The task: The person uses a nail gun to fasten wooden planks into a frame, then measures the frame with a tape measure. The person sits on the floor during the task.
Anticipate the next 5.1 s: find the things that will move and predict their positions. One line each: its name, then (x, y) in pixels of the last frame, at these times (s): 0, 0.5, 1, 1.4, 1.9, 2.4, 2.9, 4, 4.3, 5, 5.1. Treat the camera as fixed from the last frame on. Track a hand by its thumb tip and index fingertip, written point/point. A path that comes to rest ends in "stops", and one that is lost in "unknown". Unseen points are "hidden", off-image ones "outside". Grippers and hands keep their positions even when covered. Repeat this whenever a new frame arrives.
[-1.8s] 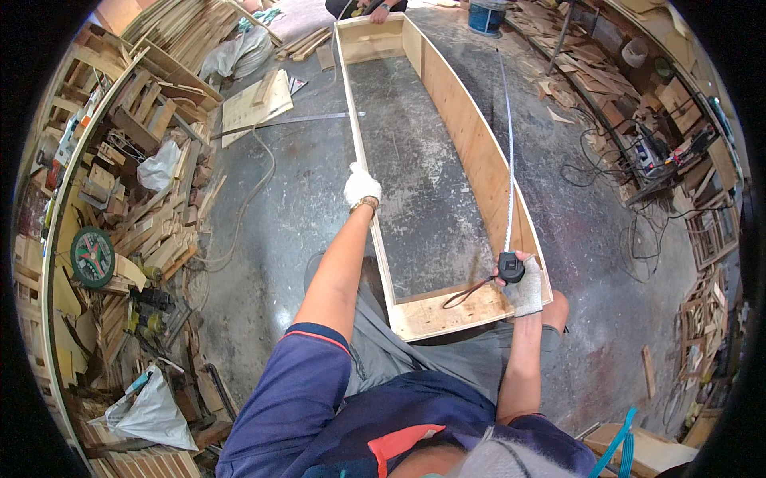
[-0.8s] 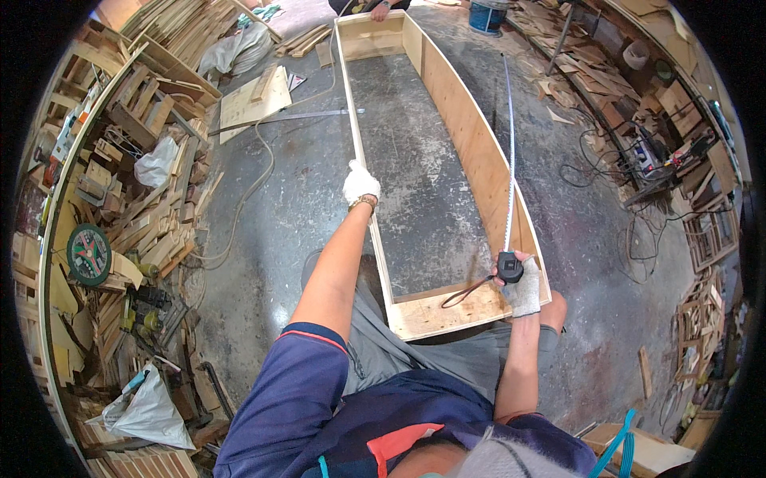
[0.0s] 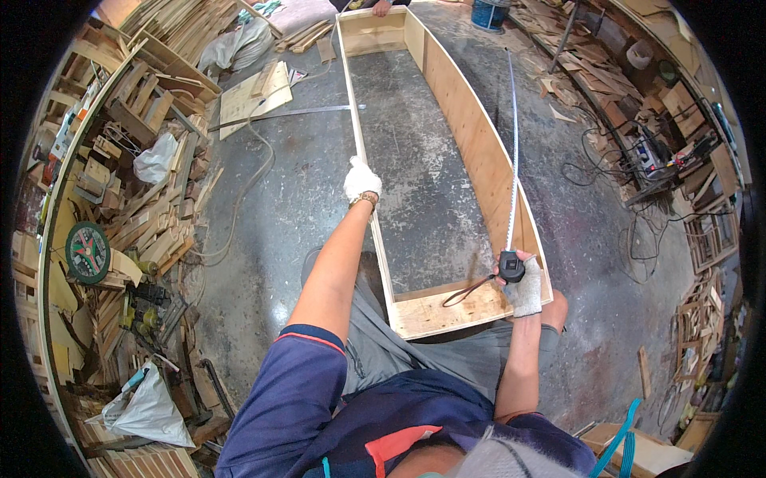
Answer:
black and teal tape measure: (511, 266) (511, 267) (511, 267) (564, 332) (515, 343) (528, 370) (572, 436) (529, 292) (531, 295) (563, 313) (562, 317)
long wooden plank frame: (426, 152) (425, 151) (426, 150) (426, 158) (434, 170) stops
left hand: (368, 172)/(356, 164) (368, 172)/(355, 164) (368, 172)/(355, 164) (366, 172)/(354, 164) (449, 198)/(430, 182) (463, 199)/(468, 205) (459, 133)/(462, 137) (454, 149)/(458, 148) (457, 150)/(460, 149) (438, 198)/(436, 190) (440, 229)/(440, 219)
right hand: (521, 250)/(506, 250) (521, 250)/(504, 250) (520, 249)/(504, 249) (573, 320)/(564, 317) (524, 322)/(518, 318) (527, 360)/(527, 348) (571, 426)/(569, 420) (530, 288)/(533, 280) (533, 288)/(535, 281) (556, 315)/(560, 303) (556, 317)/(561, 304)

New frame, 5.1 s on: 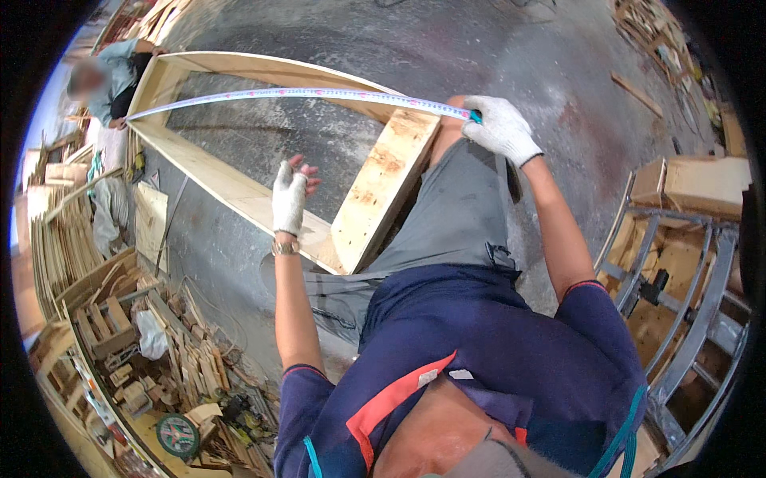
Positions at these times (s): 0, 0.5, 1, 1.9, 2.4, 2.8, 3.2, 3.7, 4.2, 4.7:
long wooden plank frame: (263, 137) (263, 137) (263, 137) (263, 137) (263, 137) (280, 144) stops
left hand: (303, 165)/(301, 156) (337, 190)/(332, 179) (341, 194)/(337, 185) (319, 272)/(301, 272) (308, 294)/(302, 283) (325, 293)/(338, 267) (344, 265)/(351, 255) (326, 276)/(341, 256) (356, 273)/(340, 253) (280, 257)/(271, 261)
right hand: (466, 123)/(464, 107) (466, 129)/(462, 109) (466, 128)/(463, 108) (473, 131)/(470, 111) (473, 136)/(473, 115) stops

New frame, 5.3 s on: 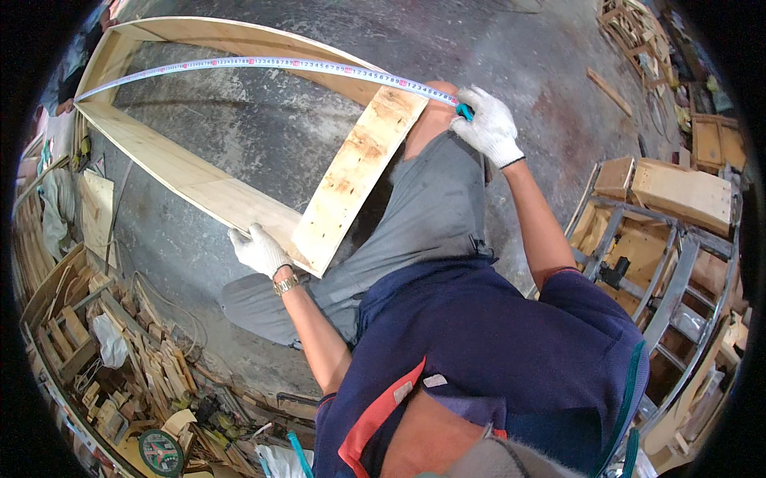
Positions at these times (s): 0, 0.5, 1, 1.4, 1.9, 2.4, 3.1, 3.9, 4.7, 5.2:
black and teal tape measure: (464, 111) (464, 109) (402, 258) (379, 279) (337, 281) (364, 268) (374, 290) (369, 301) stops
long wooden plank frame: (237, 119) (235, 117) (155, 150) (155, 150) (155, 150) (155, 150) (155, 150) (269, 218) stops
left hand: (252, 227)/(231, 228) (255, 229)/(240, 225) (365, 225)/(368, 218) (328, 258)/(332, 246) (296, 270)/(303, 262) (329, 250)/(334, 240) (346, 273)/(361, 266) (341, 277)/(345, 257) (336, 281)/(344, 257) (342, 279)/(346, 257)
right hand: (457, 118)/(459, 97) (458, 118)/(459, 98) (399, 256)/(385, 250) (356, 270)/(352, 264) (161, 134)/(139, 87) (229, 165)/(228, 131) (284, 188)/(300, 169) (284, 186)/(290, 165) (285, 185)/(290, 164) (310, 157)/(311, 143)

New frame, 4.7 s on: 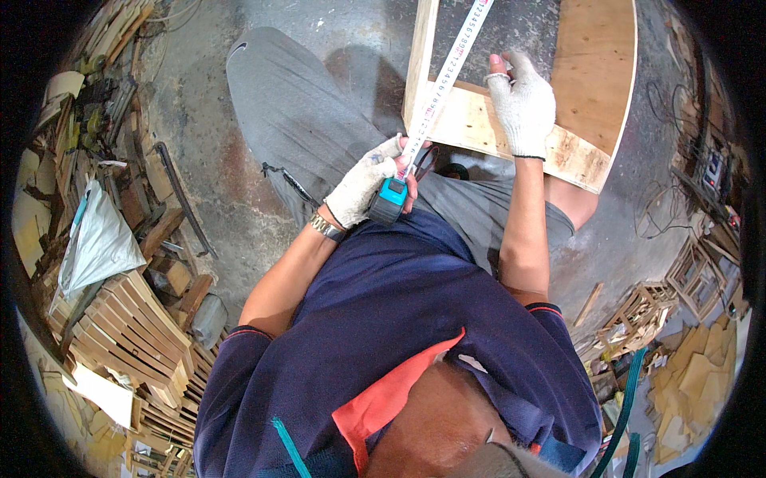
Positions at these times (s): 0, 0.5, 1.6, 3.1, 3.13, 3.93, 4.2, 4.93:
black and teal tape measure: (388, 201) (388, 202) (397, 206) (401, 194) (400, 193) (398, 175) (405, 171) (418, 175)
long wooden plank frame: (515, 78) (513, 73) (549, 75) (518, 73) (519, 72) outside outside outside
left hand: (407, 156)/(427, 148) (408, 160)/(424, 149) (406, 163)/(407, 158) (415, 150)/(429, 141) (415, 150)/(430, 140) (415, 141)/(425, 128) (423, 138)/(432, 127) (433, 139)/(442, 130)
right hand: (490, 59)/(507, 59) (545, 97)/(549, 91) (526, 120)/(530, 120) (538, 95)/(540, 107) (537, 95)/(540, 106) (506, 70)/(515, 96) (513, 67)/(521, 94) unknown

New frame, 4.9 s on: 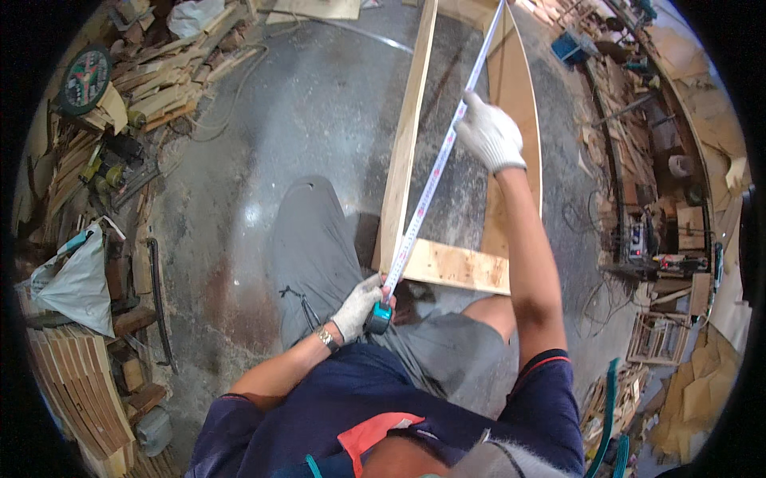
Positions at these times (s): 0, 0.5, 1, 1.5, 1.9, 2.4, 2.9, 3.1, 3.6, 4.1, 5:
long wooden plank frame: (468, 141) (468, 141) (458, 128) (461, 125) (463, 131) (461, 134) (456, 128) (455, 124) (455, 122) (455, 122) (463, 194)
right hand: (463, 121)/(465, 100) (427, 83)/(429, 51) (426, 100)/(429, 68) (423, 109)/(425, 72) (420, 96)/(428, 60) (422, 84)/(430, 48) (401, 70)/(417, 30) (398, 62)/(414, 23) (401, 50)/(413, 15) (436, 140)/(455, 104) (498, 214)/(499, 218)

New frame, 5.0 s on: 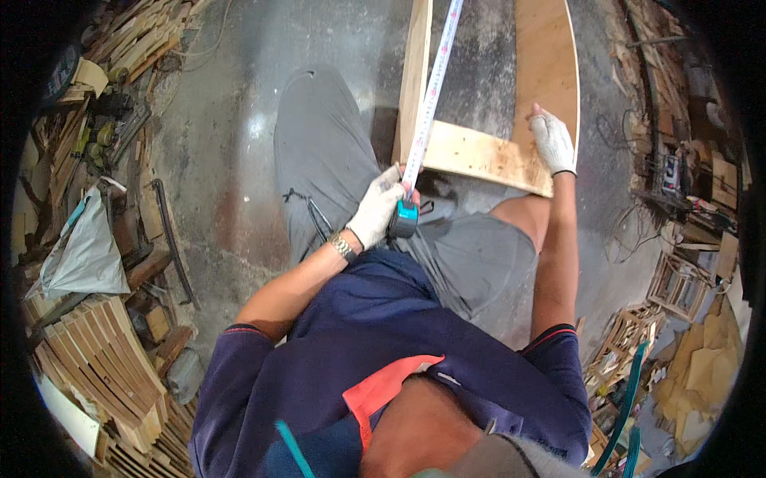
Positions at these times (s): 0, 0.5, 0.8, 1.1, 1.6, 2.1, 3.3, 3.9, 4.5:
black and teal tape measure: (405, 219) (402, 222) (398, 221) (392, 221) (388, 214) (388, 210) (394, 216) stops
long wooden plank frame: (491, 84) (489, 102) (502, 47) (504, 14) (503, 18) (505, 16) (487, 91) (488, 96) (488, 87)
left hand: (410, 181)/(416, 171) (412, 188)/(418, 167) (407, 186)/(409, 170) (399, 180)/(399, 159) (398, 176)/(397, 156) (398, 173)/(396, 153) (407, 178)/(414, 173) stops
right hand: (532, 107)/(532, 113) (521, 126)/(530, 148) (523, 131)/(530, 151) (514, 126)/(523, 150) (514, 127)/(521, 150) (514, 127)/(522, 150) (525, 126)/(534, 146) stops

